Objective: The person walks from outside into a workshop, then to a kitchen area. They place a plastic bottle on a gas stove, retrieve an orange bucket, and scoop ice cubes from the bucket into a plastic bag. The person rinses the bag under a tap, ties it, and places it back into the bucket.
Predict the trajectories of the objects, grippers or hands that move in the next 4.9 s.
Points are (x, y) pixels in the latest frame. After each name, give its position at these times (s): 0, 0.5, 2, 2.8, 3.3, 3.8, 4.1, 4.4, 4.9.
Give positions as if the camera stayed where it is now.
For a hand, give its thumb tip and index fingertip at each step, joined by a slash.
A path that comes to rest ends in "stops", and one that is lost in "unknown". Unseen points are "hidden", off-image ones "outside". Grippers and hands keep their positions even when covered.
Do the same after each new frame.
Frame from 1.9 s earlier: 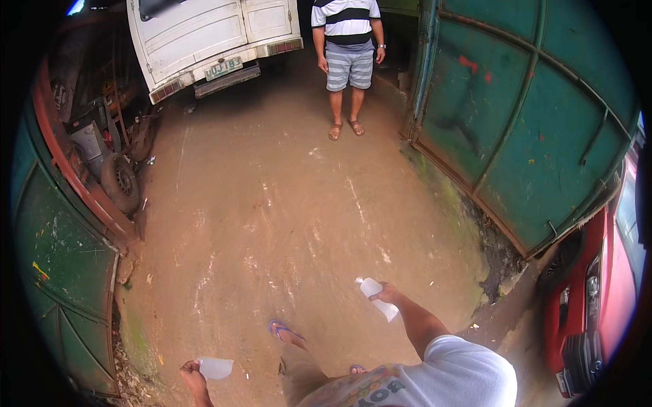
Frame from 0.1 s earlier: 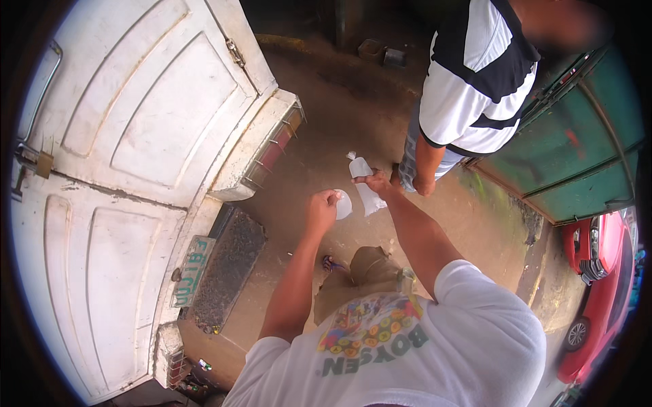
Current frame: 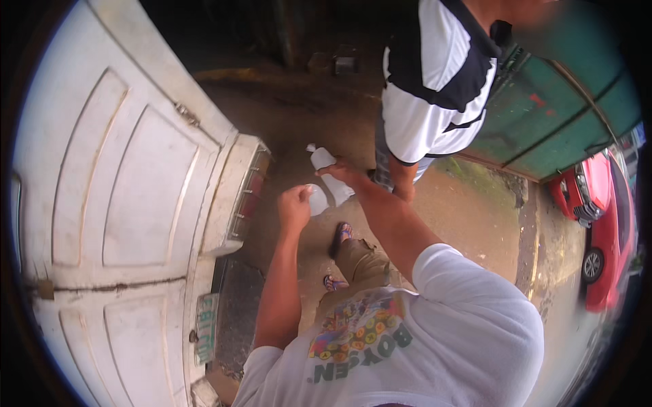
long knotted plastic bag of ice: (331, 175) (306, 104) (307, 73) (263, 69) (202, 49) (182, 38) (180, 31) (177, 25) (172, 24)
small teardrop-shaped plastic bag of ice: (316, 199) (271, 109) (247, 76) (196, 105) (161, 105) (117, 101) (108, 96) (102, 82) (97, 58)
left hand: (312, 186)/(308, 187) (258, 86)/(257, 90) (244, 73)/(243, 76) (188, 106)/(188, 107) (152, 108)/(153, 109) (109, 106)/(110, 105) (103, 98)/(103, 100) (97, 84)/(98, 85) (92, 60)/(92, 60)
right hand: (321, 171)/(330, 163) (286, 111)/(301, 103) (302, 70)/(306, 70) (258, 69)/(259, 69) (198, 44)/(202, 48) (176, 37)/(181, 38) (175, 31)/(179, 31) (174, 22)/(180, 22) (173, 18)/(178, 18)

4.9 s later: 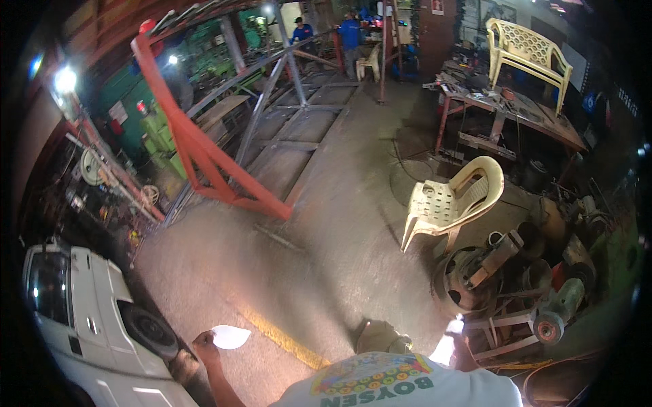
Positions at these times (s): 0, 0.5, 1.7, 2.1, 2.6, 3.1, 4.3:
long knotted plastic bag of ice: (447, 343) (418, 201) (393, 95) (398, 85) (386, 71) (377, 55) (393, 43)
small teardrop-shaped plastic bag of ice: (230, 337) (257, 237) (311, 102) (326, 84) (332, 66) (341, 67) (352, 52)
left hand: (213, 333)/(214, 332) (241, 230)/(243, 234) (304, 99)/(304, 101) (321, 82)/(321, 83) (326, 63)/(326, 64) (336, 64)/(336, 67) (347, 49)/(347, 50)
right hand: (447, 319)/(451, 314) (417, 198)/(420, 195) (396, 89)/(395, 95) (400, 80)/(401, 84) (386, 67)/(388, 70) (376, 51)/(378, 54) (393, 40)/(396, 42)

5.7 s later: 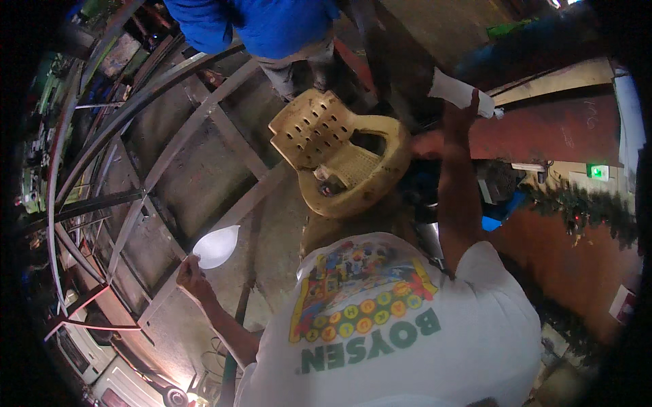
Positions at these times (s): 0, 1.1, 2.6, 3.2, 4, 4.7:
long knotted plastic bag of ice: (461, 95) (458, 87) (486, 49) (477, 46) (479, 24) (486, 2)
small teardrop-shaped plastic bag of ice: (216, 246) (242, 196) (394, 48) (435, 5) outside outside
left hand: (192, 257)/(196, 257) (209, 206)/(211, 210) (389, 42)/(390, 44) (432, 3)/(431, 5) outside outside
right hand: (449, 94)/(469, 88) (468, 82)/(467, 82) (502, 46)/(490, 51) (484, 41)/(483, 48) (483, 21)/(484, 28) outside/(489, 4)

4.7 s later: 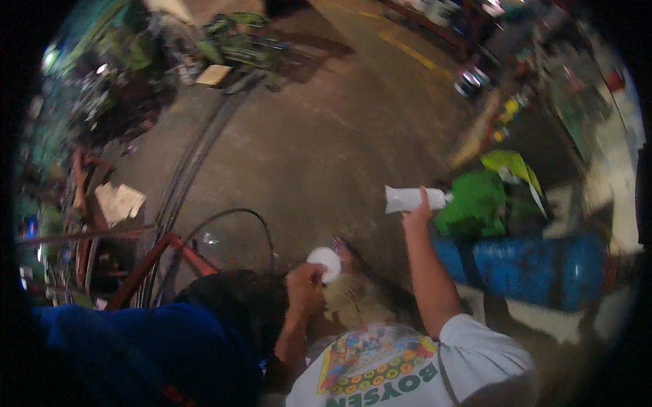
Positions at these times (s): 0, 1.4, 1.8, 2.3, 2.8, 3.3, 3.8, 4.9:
long knotted plastic bag of ice: (415, 199) (445, 62) (460, 62) (442, 22) outside outside outside outside
small teardrop-shaped plastic bag of ice: (324, 265) (298, 54) (322, 3) outside outside outside outside outside
left hand: (323, 275)/(323, 270) (288, 49)/(288, 53) outside outside outside outside outside outside
right hand: (422, 188)/(423, 190) (452, 55)/(450, 61) (460, 51)/(460, 63) (447, 17)/(449, 25) outside outside outside outside

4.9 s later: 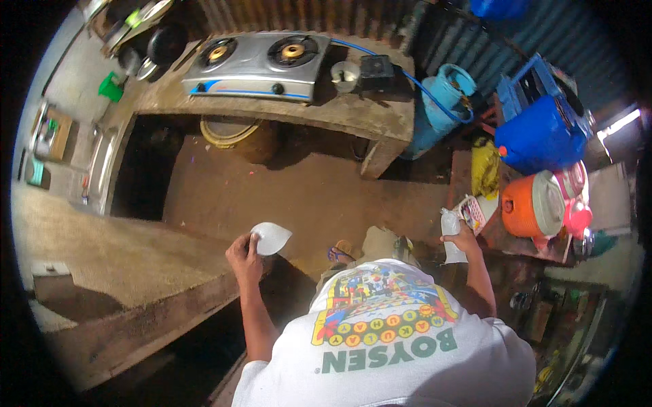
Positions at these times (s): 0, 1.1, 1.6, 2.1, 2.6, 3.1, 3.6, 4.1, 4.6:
long knotted plastic bag of ice: (452, 236) (248, 62) (250, 61) (248, 61) (238, 57) (233, 58) (237, 63) stops
small teardrop-shaped plastic bag of ice: (270, 238) (178, 194) (151, 156) (142, 131) (149, 122) (155, 118) (155, 114) (189, 127) (307, 195)
left hand: (254, 233)/(255, 238) (164, 202)/(169, 208) (142, 158)/(145, 162) (137, 130)/(139, 134) (143, 120)/(144, 125) (149, 116)/(150, 122) (153, 113)/(152, 119) (182, 137)/(184, 133) (240, 126)/(248, 119)
right hand: (441, 238)/(456, 214) (235, 65)/(250, 54) (240, 60)/(256, 52) (239, 65)/(256, 44) (235, 69)/(247, 45) (229, 70)/(242, 45) (186, 103)/(196, 119) (197, 119)/(191, 128) (314, 192)/(319, 183)

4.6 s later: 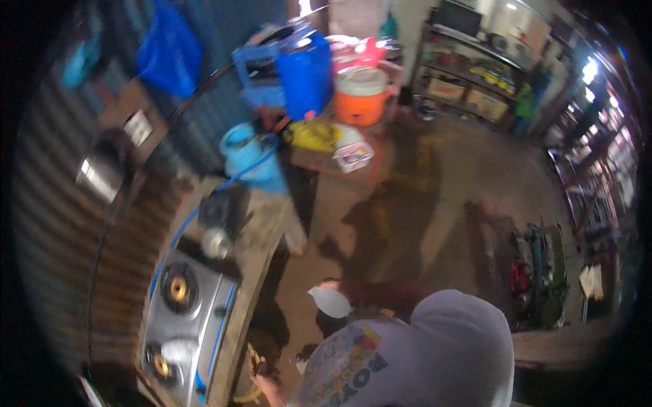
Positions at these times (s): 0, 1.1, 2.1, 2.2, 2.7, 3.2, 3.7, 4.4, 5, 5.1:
small teardrop-shaped plastic bag of ice: (330, 301) (456, 230) (454, 218) (454, 219) (456, 218) (456, 217) (454, 213) (464, 219) (472, 188) (475, 183)
round off-white lid of the orange cooler: (361, 81) (361, 81) (361, 81) (361, 81) (361, 81) (361, 81) (350, 87) (355, 66) (389, 61) (398, 69)
left hand: (262, 359)/(252, 351) (276, 42)/(285, 25) (279, 51)/(281, 35) (278, 52)/(279, 37) (271, 52)/(279, 40) (306, 40)/(301, 22) (350, 77)/(349, 73) (353, 51)/(343, 53) (393, 54)/(391, 53) (403, 63)/(401, 61)
right hand: (328, 294)/(318, 291) (469, 220)/(459, 222) (466, 207)/(458, 211) (467, 207)/(458, 211) (469, 207)/(459, 210) (468, 205)/(459, 208) (466, 200)/(457, 204) (476, 208)/(467, 210) (482, 180)/(476, 182) (484, 173)/(477, 177)

